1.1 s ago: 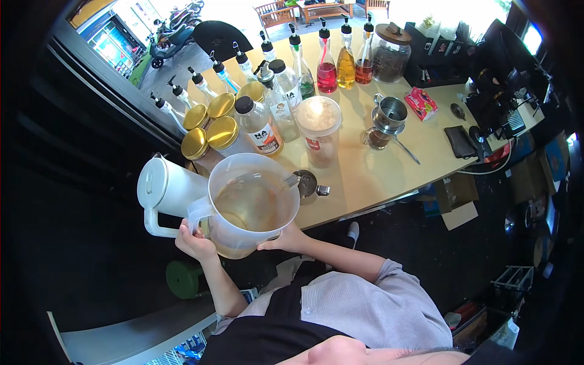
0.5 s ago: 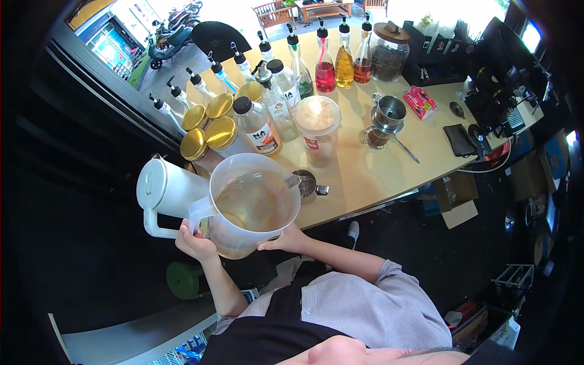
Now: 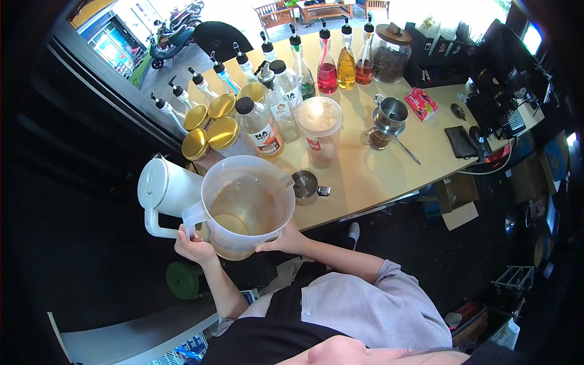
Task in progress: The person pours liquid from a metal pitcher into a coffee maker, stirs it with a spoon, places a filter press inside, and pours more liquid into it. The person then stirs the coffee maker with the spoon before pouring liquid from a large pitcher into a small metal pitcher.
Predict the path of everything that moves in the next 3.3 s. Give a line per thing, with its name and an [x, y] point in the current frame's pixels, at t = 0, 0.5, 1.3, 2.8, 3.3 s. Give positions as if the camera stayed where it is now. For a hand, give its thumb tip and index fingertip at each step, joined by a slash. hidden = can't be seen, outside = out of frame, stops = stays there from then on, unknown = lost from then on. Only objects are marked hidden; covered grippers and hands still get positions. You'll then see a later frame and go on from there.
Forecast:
large translucent plastic pitcher: [245, 207] [222, 207] [209, 212] stops
small metal pitcher: [306, 187] [306, 187] [306, 187] [367, 175] [417, 149]
left hand: [176, 228]/[195, 230] [168, 234]/[185, 237] [184, 261]/[180, 247] [349, 168]/[359, 159] [407, 142]/[411, 134]
right hand: [257, 249]/[265, 196] [243, 247]/[255, 186] [254, 238]/[259, 195] [388, 170]/[389, 178] [436, 146]/[437, 152]

